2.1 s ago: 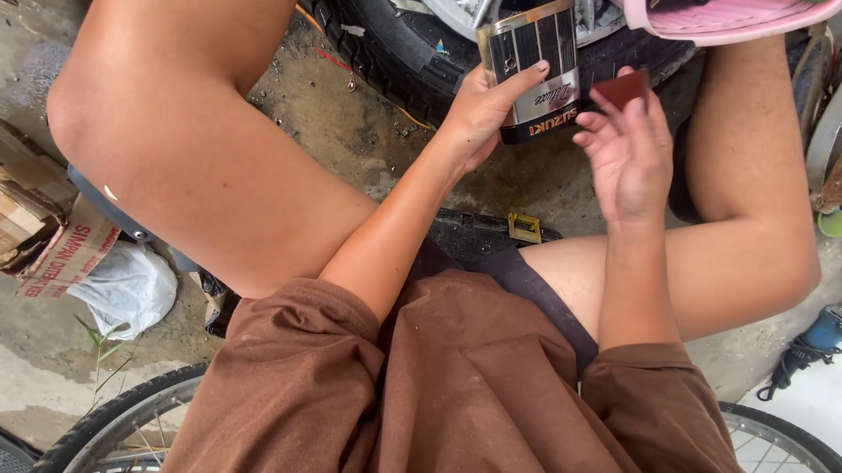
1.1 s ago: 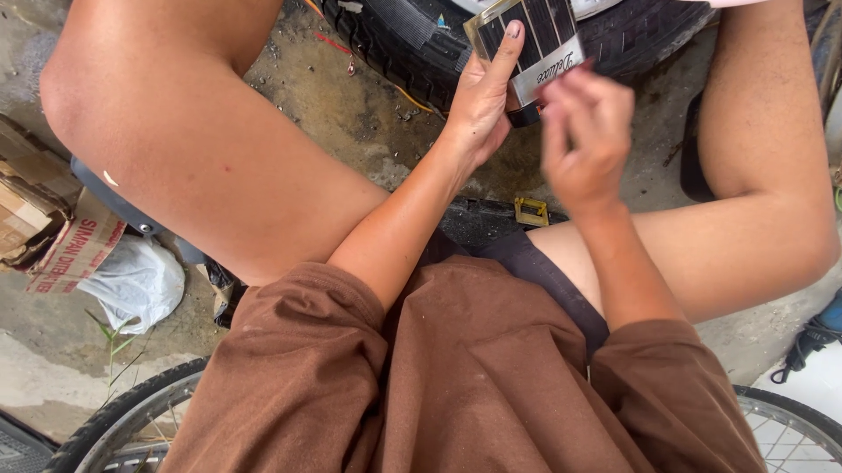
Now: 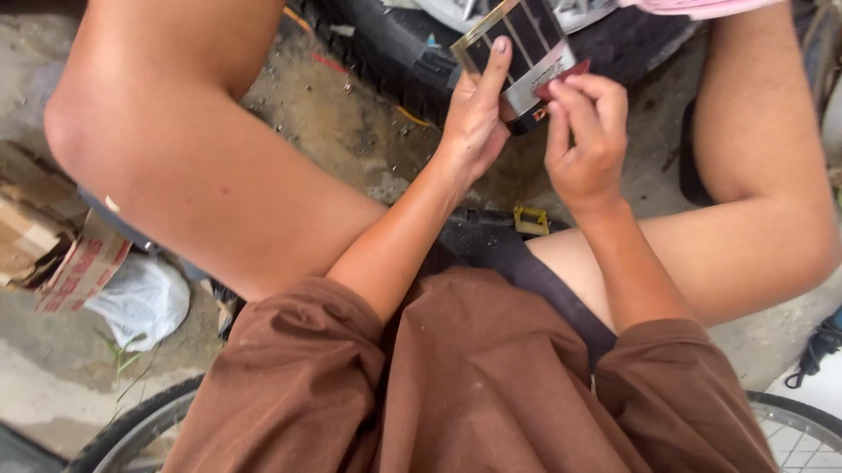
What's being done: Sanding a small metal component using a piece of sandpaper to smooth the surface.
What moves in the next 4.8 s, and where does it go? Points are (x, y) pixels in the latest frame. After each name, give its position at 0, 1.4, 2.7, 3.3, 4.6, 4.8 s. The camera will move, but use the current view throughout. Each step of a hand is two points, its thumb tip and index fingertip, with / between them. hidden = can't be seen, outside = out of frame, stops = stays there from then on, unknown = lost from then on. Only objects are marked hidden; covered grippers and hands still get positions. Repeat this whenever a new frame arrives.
reddish-brown sandpaper piece: (560, 81) (562, 75) (548, 88) (530, 95) (556, 76) (538, 92)
right hand: (554, 103)/(553, 84) (552, 93)/(554, 75) (537, 107)/(536, 92) (516, 120)/(512, 108) (548, 94)/(547, 81) (525, 113)/(520, 107)

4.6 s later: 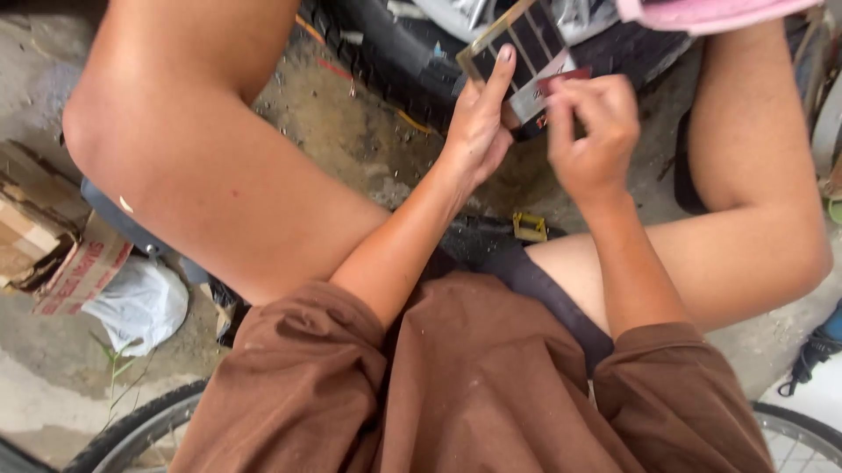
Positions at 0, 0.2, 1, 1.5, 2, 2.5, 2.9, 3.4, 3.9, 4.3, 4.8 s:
reddish-brown sandpaper piece: (562, 81) (543, 97) (561, 81) (542, 105) (539, 114) (568, 94) (543, 114) (567, 97) (561, 106) (571, 99) (563, 104)
right hand: (553, 99)/(552, 86) (530, 118)/(525, 111) (555, 104)/(553, 87) (535, 131)/(528, 119) (531, 138)/(525, 127) (563, 112)/(562, 97) (535, 140)/(530, 130) (564, 114)/(562, 102) (560, 127)/(550, 111) (570, 117)/(564, 105) (555, 126)/(546, 116)

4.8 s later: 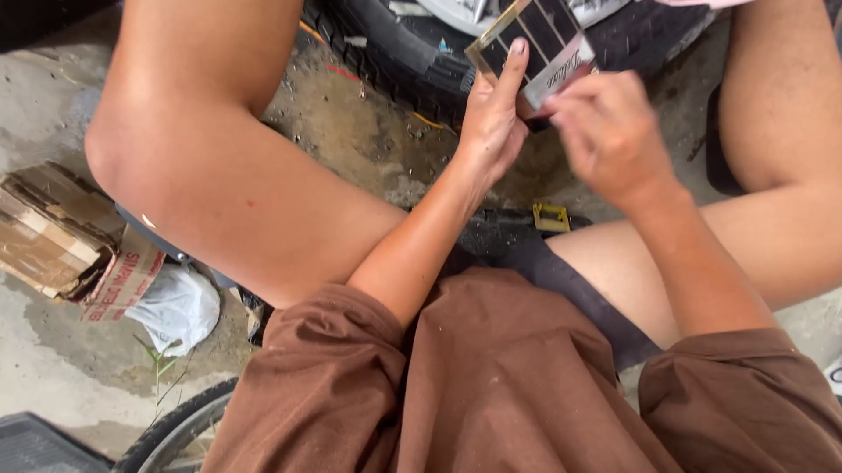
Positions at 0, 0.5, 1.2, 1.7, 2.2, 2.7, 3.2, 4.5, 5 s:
reddish-brown sandpaper piece: (566, 88) (551, 100) (553, 84) (568, 69) (564, 61) (547, 67) (533, 75) (558, 52) (553, 63)
right hand: (560, 112)/(550, 102) (548, 127)/(538, 121) (549, 107)/(543, 101) (568, 87)/(566, 71) (562, 82)/(557, 68) (542, 93)/(535, 82) (522, 112)/(512, 108) (560, 71)/(553, 61) (551, 90)/(544, 78)

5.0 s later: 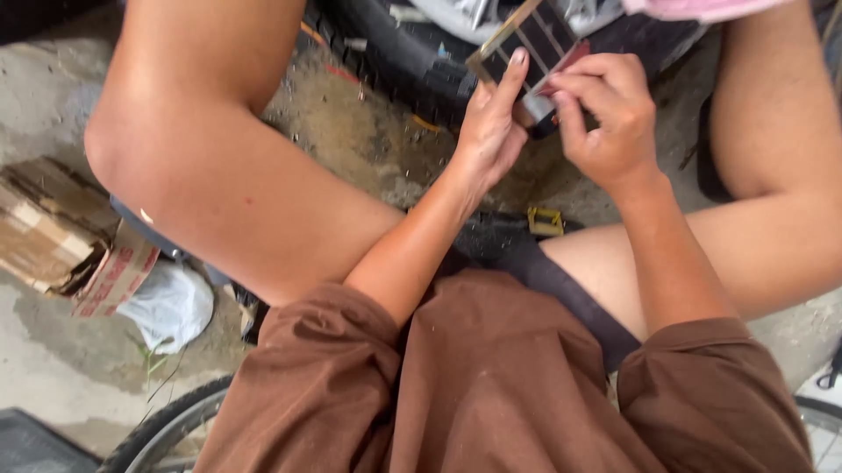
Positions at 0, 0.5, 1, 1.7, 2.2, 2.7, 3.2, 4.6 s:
black and silver Suzuki metal cover: (528, 60) (534, 65) (566, 97) (554, 90) (554, 91) (533, 72) (528, 71) (534, 78)
reddish-brown sandpaper piece: (563, 67) (554, 94) (684, 103) (607, 126) (587, 129) (571, 132) (587, 126) (564, 95)
left hand: (521, 62)/(537, 46) (516, 64)/(540, 63) (525, 88)/(550, 88) (545, 80)/(560, 66) (527, 67)/(536, 43) (542, 73)/(486, 8) (539, 66)/(511, 11) (541, 125)/(553, 38)
right hand: (559, 94)/(553, 82) (543, 128)/(538, 121) (731, 73)/(707, 69) (531, 137)/(591, 89) (618, 94)/(596, 117) (576, 96)/(562, 114) (607, 107)/(580, 96) (562, 108)/(568, 84)

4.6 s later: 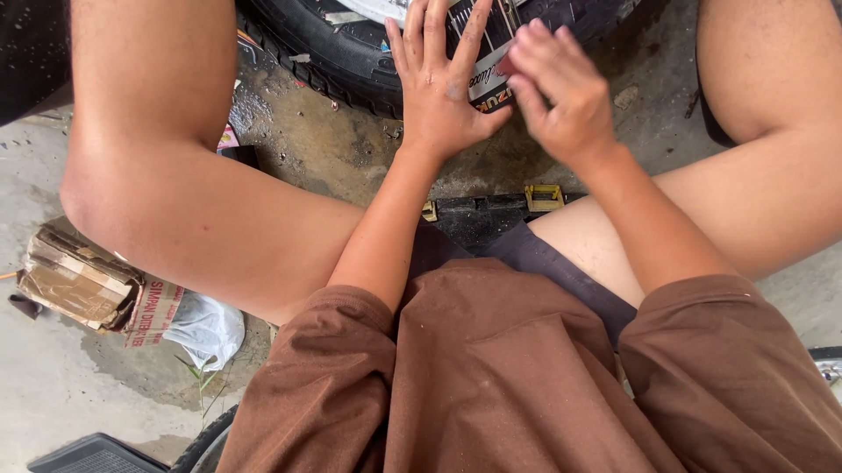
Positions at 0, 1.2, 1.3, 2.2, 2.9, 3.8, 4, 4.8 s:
black and silver Suzuki metal cover: (484, 50) (512, 82) (513, 83) (514, 78) (516, 84) (509, 104) (516, 92) (516, 95)
reddish-brown sandpaper piece: (510, 62) (538, 98) (548, 87) (543, 89) (539, 99) (532, 124) (545, 110) (549, 128)
left hand: (508, 96)/(488, 5) (503, 124)/(516, 30) (504, 127)/(514, 27) (513, 115)/(518, 27) (513, 125)/(522, 33) (506, 139)/(529, 37) stops
right hand: (512, 76)/(512, 49) (545, 128)/(546, 93) (557, 110)/(557, 77) (542, 127)/(535, 96) (558, 117)/(549, 91) (557, 125)/(550, 106) (563, 129)/(554, 109) (568, 146)/(556, 124)

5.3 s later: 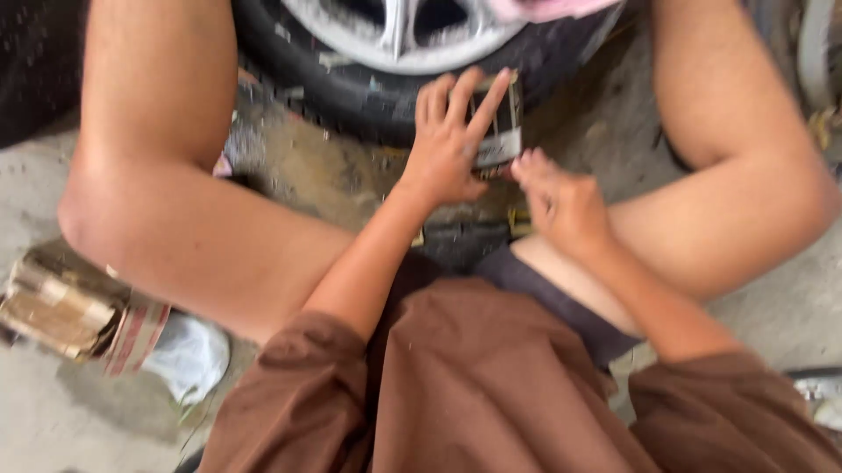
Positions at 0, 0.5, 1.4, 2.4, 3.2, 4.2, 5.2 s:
black and silver Suzuki metal cover: (491, 124) (491, 125) (496, 129) (523, 134) (526, 166) (486, 111) (496, 117)
reddish-brown sandpaper piece: (516, 167) (523, 163) (528, 139) (589, 116) (573, 120) (552, 139) (607, 93)
left hand: (482, 172)/(503, 74) (495, 170)/(502, 75) (486, 174)/(506, 80) (516, 203)/(499, 79) (538, 233)/(513, 97) (442, 142)/(476, 95) (469, 149)/(474, 97)
right hand: (535, 189)/(517, 166) (540, 181)/(528, 161) (543, 156)/(532, 135) (603, 132)/(597, 111) (569, 128)/(560, 109) (545, 154)/(546, 129) (621, 111)/(622, 77)

